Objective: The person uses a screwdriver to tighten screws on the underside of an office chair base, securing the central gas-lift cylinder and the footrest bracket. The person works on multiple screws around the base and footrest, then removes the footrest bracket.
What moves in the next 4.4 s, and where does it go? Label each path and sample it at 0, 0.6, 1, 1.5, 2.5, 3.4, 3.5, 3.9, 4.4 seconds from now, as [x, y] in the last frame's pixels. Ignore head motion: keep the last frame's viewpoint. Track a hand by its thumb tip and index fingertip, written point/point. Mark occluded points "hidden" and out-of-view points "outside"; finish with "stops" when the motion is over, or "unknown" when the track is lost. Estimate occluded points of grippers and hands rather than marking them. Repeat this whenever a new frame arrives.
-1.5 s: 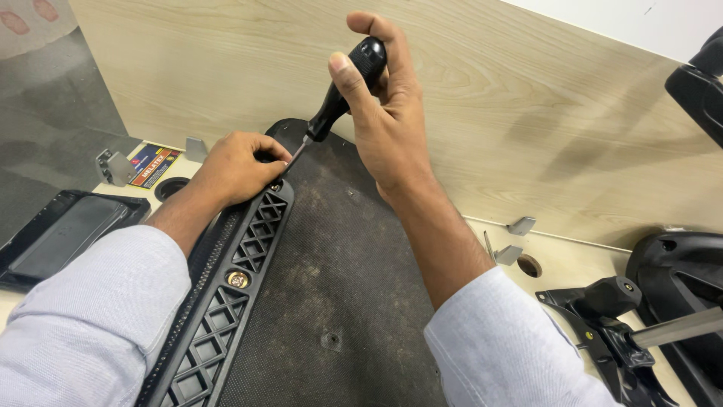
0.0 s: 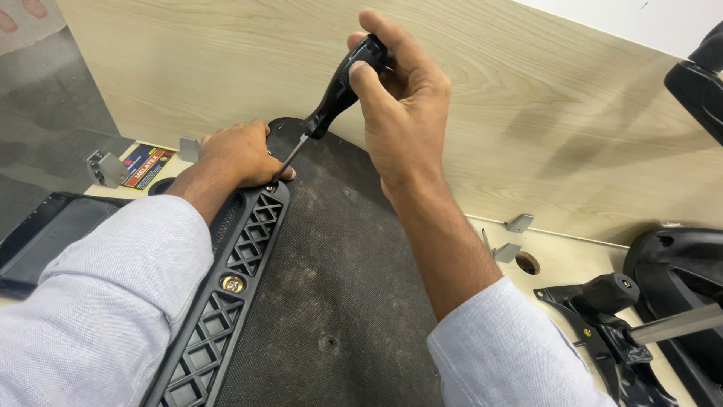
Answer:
left hand: [292, 179]/[265, 134] [293, 180]/[266, 135] [292, 180]/[266, 134] [291, 181]/[265, 135] [296, 182]/[257, 150] [294, 184]/[251, 148] [294, 185]/[252, 145] [293, 185]/[249, 137] [296, 186]/[250, 137]
right hand: [357, 59]/[367, 19] [352, 55]/[361, 23] [359, 60]/[378, 22] [344, 49]/[360, 21] [351, 65]/[363, 33] [347, 69]/[359, 22] [336, 67]/[352, 28] [334, 63]/[353, 26] [345, 59]/[362, 20]

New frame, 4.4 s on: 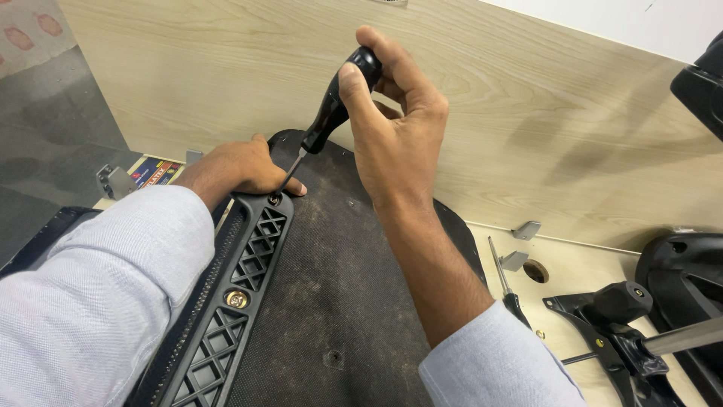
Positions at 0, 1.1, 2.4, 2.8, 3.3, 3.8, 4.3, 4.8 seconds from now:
black-handled screwdriver: [328, 118] [311, 115] [316, 115] [311, 114] [327, 118] [313, 113] stops
right hand: [344, 74]/[360, 36] [319, 67]/[334, 34] [320, 75]/[340, 39] [324, 79]/[339, 38] [339, 75]/[354, 44] [315, 68]/[332, 27] stops

